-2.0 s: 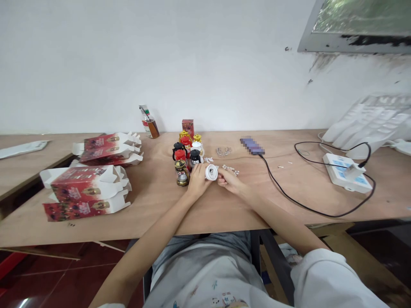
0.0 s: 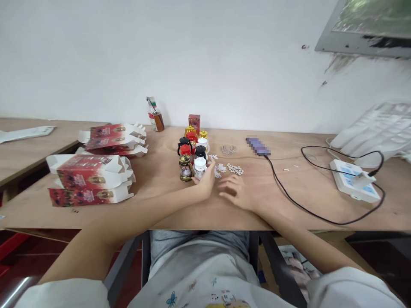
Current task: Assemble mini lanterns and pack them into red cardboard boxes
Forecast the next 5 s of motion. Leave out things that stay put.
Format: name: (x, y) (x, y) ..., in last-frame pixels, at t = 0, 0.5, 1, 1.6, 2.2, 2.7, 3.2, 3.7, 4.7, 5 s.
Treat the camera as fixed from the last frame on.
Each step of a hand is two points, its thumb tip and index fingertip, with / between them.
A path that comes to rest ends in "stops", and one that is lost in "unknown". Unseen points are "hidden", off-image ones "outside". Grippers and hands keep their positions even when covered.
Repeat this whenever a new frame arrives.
red cardboard box: (194, 123) (194, 123) (194, 123) (194, 123) (194, 123) (194, 123) (254, 120) (256, 150) (257, 146) (257, 146)
left hand: (215, 179)/(221, 174) (221, 190)/(221, 190) (230, 215)/(229, 192) (201, 205)/(204, 201) (201, 212)/(208, 196) (211, 207)/(213, 189) (204, 198)/(209, 193) (205, 197)/(208, 196) (209, 190)/(209, 185) (210, 185)/(209, 181)
right hand: (222, 191)/(220, 188) (250, 180)/(249, 181) (238, 177)/(235, 166) (211, 170)/(210, 156) (202, 122)/(199, 111) (191, 125)/(198, 119) (269, 118)/(266, 122) (261, 139)/(263, 137) (196, 139)/(198, 138) (198, 136)/(199, 134)

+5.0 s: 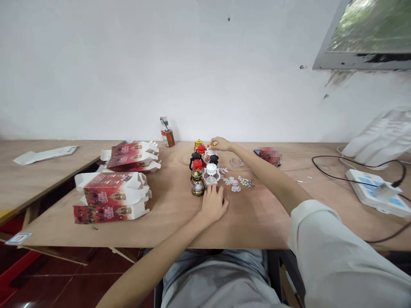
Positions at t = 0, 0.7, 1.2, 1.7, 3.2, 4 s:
red cardboard box: (269, 157) (269, 157) (269, 157) (269, 157) (227, 189) (224, 187)
left hand: (224, 199)/(223, 195) (221, 203)/(224, 198) (202, 200)/(203, 197) (205, 194)/(205, 194) (214, 191)/(205, 190) (210, 188)/(205, 187)
right hand: (208, 150)/(210, 148) (219, 170)/(214, 165) (210, 177)/(213, 169) (242, 158)/(242, 150) (248, 174)/(238, 174) (239, 186)/(236, 182)

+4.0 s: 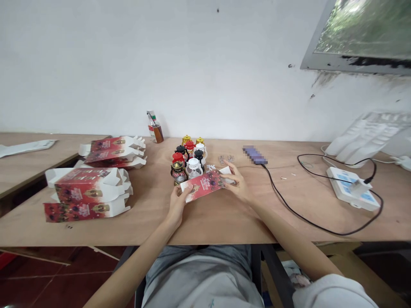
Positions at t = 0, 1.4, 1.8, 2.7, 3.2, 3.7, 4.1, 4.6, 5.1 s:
red cardboard box: (205, 184) (205, 183) (209, 181) (213, 182) (218, 176) (221, 172) (222, 170) (222, 171) (219, 180)
left hand: (192, 184)/(189, 184) (190, 184)/(185, 184) (192, 183)/(194, 181) (199, 188)/(200, 189) (199, 188)/(199, 192) (202, 194)/(206, 196) (214, 212)/(212, 188) (211, 209)/(214, 202) (200, 208)/(204, 200)
right hand: (222, 182)/(219, 179) (274, 156)/(273, 160) (260, 157)/(261, 159) (210, 198)/(210, 183) (216, 187)/(219, 177) (222, 180)/(223, 171) (226, 176)/(223, 171) (226, 175)/(224, 171) (224, 186)/(222, 178)

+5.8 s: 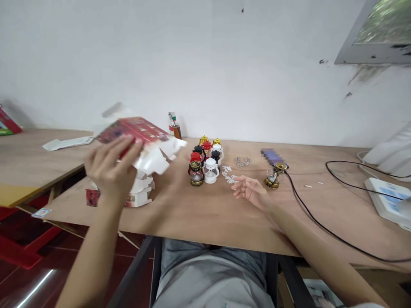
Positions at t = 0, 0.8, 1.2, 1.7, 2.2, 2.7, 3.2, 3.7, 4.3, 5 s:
red cardboard box: (136, 139) (129, 152) (124, 154) stops
bronze mini lantern: (275, 175) (276, 172) (248, 176) (224, 193) (220, 190) (221, 191) (228, 196) (231, 198) (231, 199) (216, 193)
thin wire lantern handle: hidden hidden hidden hidden hidden hidden (240, 180) (244, 183) (245, 183) (256, 167)
left hand: (140, 151)/(143, 141) (121, 145)/(125, 135) (221, 205)/(216, 187) (227, 207)/(217, 198) (222, 201)/(214, 193) (221, 201)/(215, 195) (226, 207)/(221, 200) (228, 210)/(224, 200) (227, 210)/(223, 200) (216, 204)/(207, 192)
right hand: (246, 183)/(235, 181) (271, 171)/(275, 161) (252, 178)/(262, 164) (227, 197)/(226, 190) (235, 183)/(234, 189) (235, 188)/(234, 192) (240, 178)/(239, 183) (238, 184)/(239, 186) (239, 184)/(240, 186) (262, 163)/(261, 167)

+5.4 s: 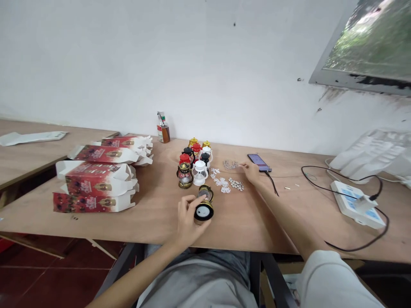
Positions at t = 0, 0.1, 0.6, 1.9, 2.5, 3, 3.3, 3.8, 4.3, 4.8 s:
bronze mini lantern: (204, 204) (204, 208) (205, 209) (196, 199) (195, 197) (190, 196) (187, 196) (188, 196) (191, 195) (196, 197)
white round battery cover: (203, 211) (205, 210) (208, 212) (202, 198) (202, 197) (201, 196) (206, 192) (215, 187) (222, 182) hidden
left hand: (205, 213)/(204, 198) (206, 212)/(203, 199) (208, 214)/(205, 200) (199, 204)/(200, 191) (198, 204)/(199, 186) (193, 201)/(197, 187) (192, 199)/(201, 190) (197, 198)/(202, 190) (191, 200)/(197, 186) (199, 201)/(199, 186)
right hand: (240, 166)/(241, 166) (234, 166)/(234, 164) (219, 173)/(214, 173) (221, 184)/(218, 185) (213, 172)/(211, 171) (202, 198)/(202, 201) (204, 202)/(204, 201) (203, 203)/(205, 202) (217, 185)/(219, 190) (215, 186)/(216, 189)

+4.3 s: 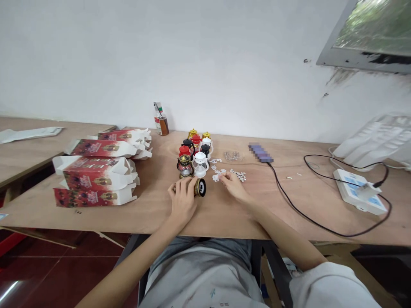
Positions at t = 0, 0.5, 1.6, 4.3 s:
bronze mini lantern: (191, 187) (197, 189) (195, 190) (194, 176)
left hand: (192, 192)/(196, 178) (200, 193)/(199, 178) (199, 194)/(197, 179) (205, 187)/(219, 182)
right hand: (217, 176)/(219, 181) (215, 178)/(216, 180) (204, 198)/(202, 193) (249, 165)/(246, 168)

